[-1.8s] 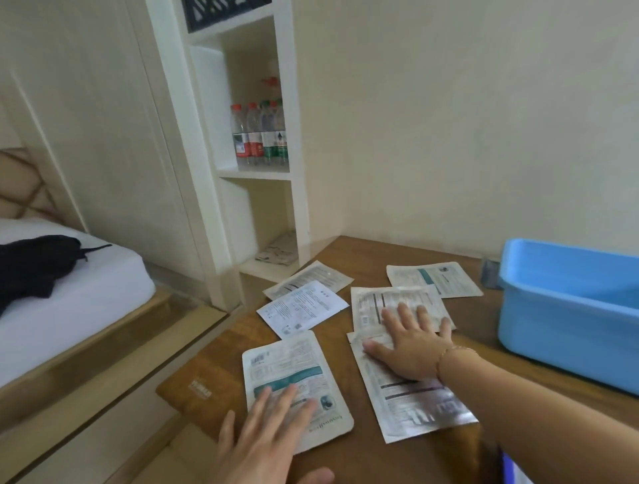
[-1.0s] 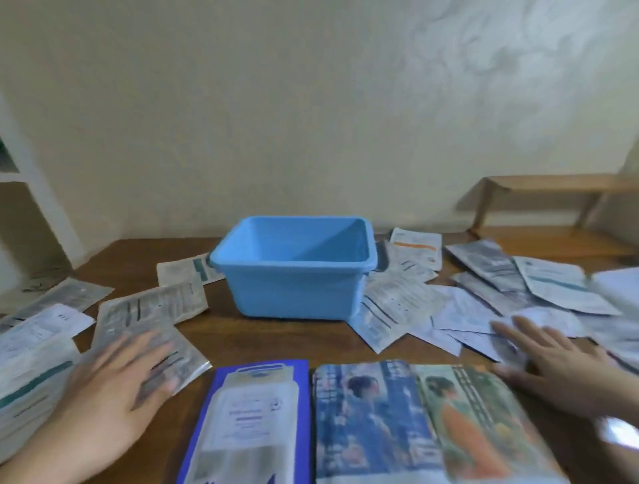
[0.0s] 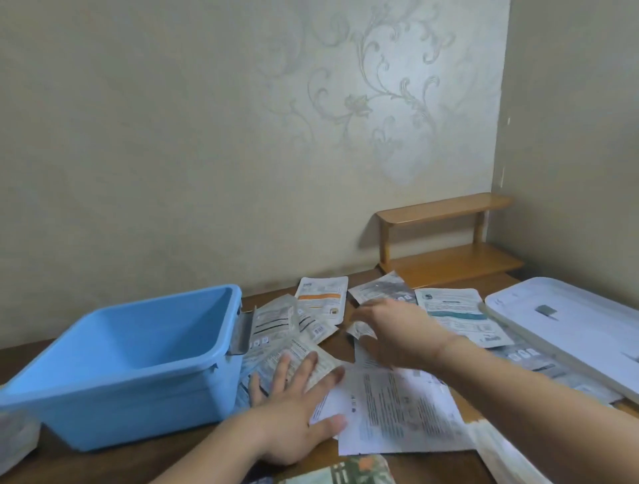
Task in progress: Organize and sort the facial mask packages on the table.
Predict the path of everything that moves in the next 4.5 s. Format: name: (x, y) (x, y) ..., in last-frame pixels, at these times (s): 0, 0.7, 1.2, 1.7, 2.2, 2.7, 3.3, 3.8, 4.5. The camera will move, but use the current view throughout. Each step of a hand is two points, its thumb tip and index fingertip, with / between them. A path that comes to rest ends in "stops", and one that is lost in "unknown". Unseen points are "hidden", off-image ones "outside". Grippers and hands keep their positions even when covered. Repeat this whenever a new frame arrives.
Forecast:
orange illustrated mask packet: (321, 297) (364, 343) (424, 371) (403, 420) outside outside outside stops
teal illustrated mask packet: (459, 315) (459, 315) (459, 315) (459, 315) (459, 315) (459, 315) (459, 315) (459, 315) (468, 415)
white mask sachet: (394, 411) (394, 411) (394, 411) (394, 411) (394, 411) (394, 411) (394, 411) (378, 371) (365, 366)
silver foil mask packet: (509, 457) (509, 457) (509, 457) (509, 457) (509, 457) (509, 457) (602, 483) (430, 405) (421, 387)
left hand: (344, 416)/(344, 365) (352, 405)/(325, 333) (367, 381)/(414, 354) (351, 334)/(351, 318) outside/(326, 475) outside/(344, 463) (447, 467)/(441, 414) (370, 402)/(368, 356) (387, 369)/(348, 317)
right hand: (359, 334)/(345, 321) (409, 355)/(406, 356) (441, 393)/(424, 352) (457, 468)/(437, 418) outside outside outside/(539, 481) (404, 440)/(394, 378) outside/(474, 445)

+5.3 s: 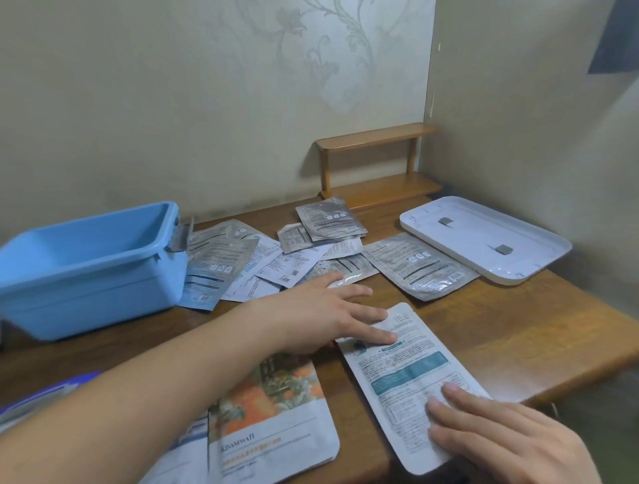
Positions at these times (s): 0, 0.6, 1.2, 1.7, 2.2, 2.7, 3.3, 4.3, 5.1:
orange illustrated mask packet: hidden hidden hidden hidden hidden (283, 232) (283, 232) (297, 242) (274, 205)
teal illustrated mask packet: (411, 381) (383, 363) (368, 365) (385, 349) stops
white mask sachet: (295, 264) (295, 264) (295, 264) (295, 264) (295, 264) (282, 261) (264, 280) (258, 270) (245, 277)
white mask sachet: (250, 282) (250, 282) (250, 282) (250, 282) (250, 282) (261, 298) (255, 303) (233, 313) (233, 313)
dark silver foil mask packet: (330, 220) (330, 220) (330, 220) (330, 220) (330, 220) (340, 207) stops
silver foil mask packet: (298, 237) (298, 237) (298, 237) (298, 237) (298, 237) (321, 230) (324, 226) (335, 241) (338, 237)
left hand: (331, 322)/(400, 331) (358, 313)/(363, 276) (349, 344)/(368, 313) (279, 302)/(284, 276) (266, 311)/(277, 298) (285, 297)/(283, 256) (268, 319)/(283, 285) (261, 320)/(244, 255) (264, 307)/(236, 245)
right hand: (443, 437)/(424, 404) (407, 423)/(409, 363) (354, 448)/(354, 381) (354, 388)/(336, 344) (303, 270)/(299, 246) (349, 255)/(357, 218) (329, 265)/(327, 241) (295, 240)/(297, 220) (262, 171)/(262, 173)

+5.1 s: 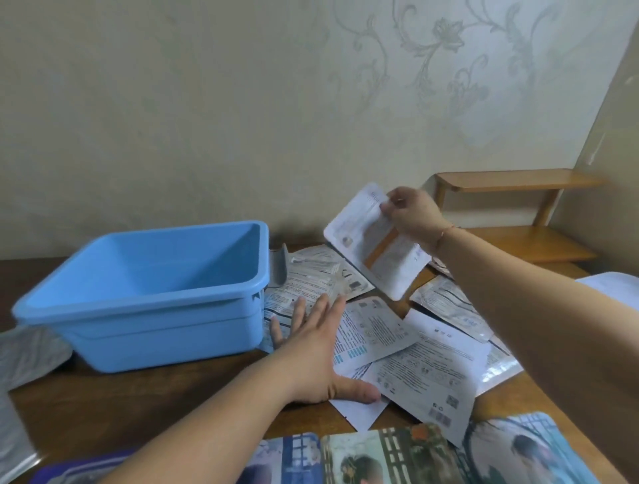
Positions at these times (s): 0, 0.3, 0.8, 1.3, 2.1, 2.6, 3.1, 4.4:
orange illustrated mask packet: (379, 242) (401, 269) (422, 444) outside outside outside stops
left hand: (381, 392)/(342, 290) (363, 267)/(372, 281) unknown
right hand: (382, 204)/(380, 205) (409, 227)/(418, 235) (480, 433)/(443, 318) (483, 418)/(474, 360) outside/(403, 413) unknown

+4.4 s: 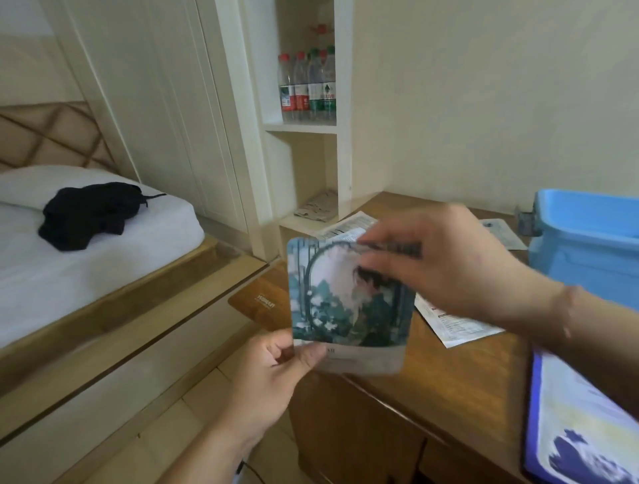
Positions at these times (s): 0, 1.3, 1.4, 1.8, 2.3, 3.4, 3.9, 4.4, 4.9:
teal illustrated mask packet: (351, 304) outside outside hidden hidden hidden hidden hidden hidden
teal illustrated mask packet: (499, 234) (499, 234) (499, 234) (499, 234) (499, 234) (499, 234) (476, 229) (445, 231) (446, 222)
silver foil mask packet: (459, 324) (459, 324) (459, 324) (459, 324) (459, 324) (452, 308) (405, 314) (396, 314) (396, 314)
silver foil mask packet: (433, 253) (433, 253) (433, 253) (433, 253) (433, 253) (433, 253) (432, 257) (449, 291) (441, 285)
left hand: (327, 351)/(337, 354) outside outside outside outside (551, 305)/(539, 273) (426, 301)/(415, 264) (413, 254)/(407, 246) (399, 241)/(386, 221)
right hand: (358, 253)/(351, 253) outside outside unknown

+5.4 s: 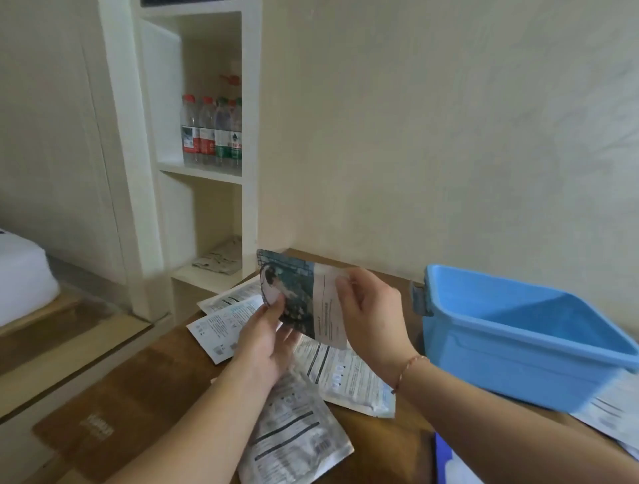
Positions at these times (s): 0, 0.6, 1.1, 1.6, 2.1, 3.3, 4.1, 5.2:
teal illustrated mask packet: (305, 297) (386, 375) outside outside outside stops
silver foil mask packet: (292, 431) (292, 431) (292, 431) (292, 431) (292, 431) (292, 431) (292, 431) (270, 382)
left hand: (286, 295)/(289, 300) (330, 327)/(328, 328) outside outside outside outside outside (313, 464)/(314, 424)
right hand: (340, 278)/(334, 288) (451, 399)/(457, 398) outside unknown

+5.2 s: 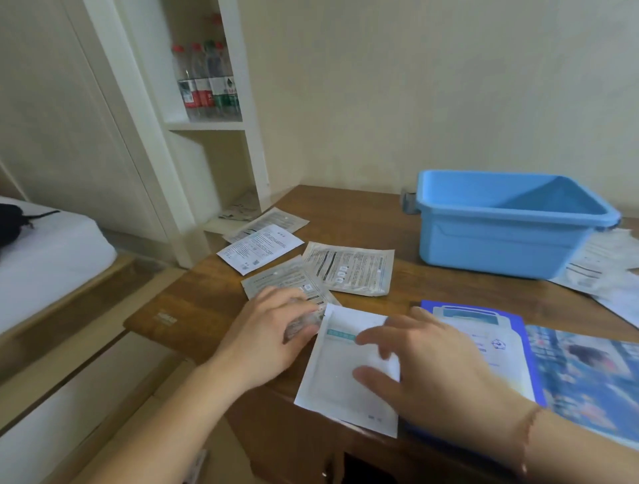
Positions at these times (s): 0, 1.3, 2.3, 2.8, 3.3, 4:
white mask sachet: (351, 369) (398, 321) (398, 321) (398, 321) (398, 321) hidden
white mask sachet: outside outside outside outside outside (360, 346)
silver foil mask packet: (288, 284) (302, 261) stops
left hand: (319, 323)/(319, 301) (492, 259)/(495, 244) outside outside outside (320, 368)/(324, 359)
right hand: (348, 356)/(349, 319) (597, 314)/(597, 298) outside outside outside (384, 307)/(384, 292)

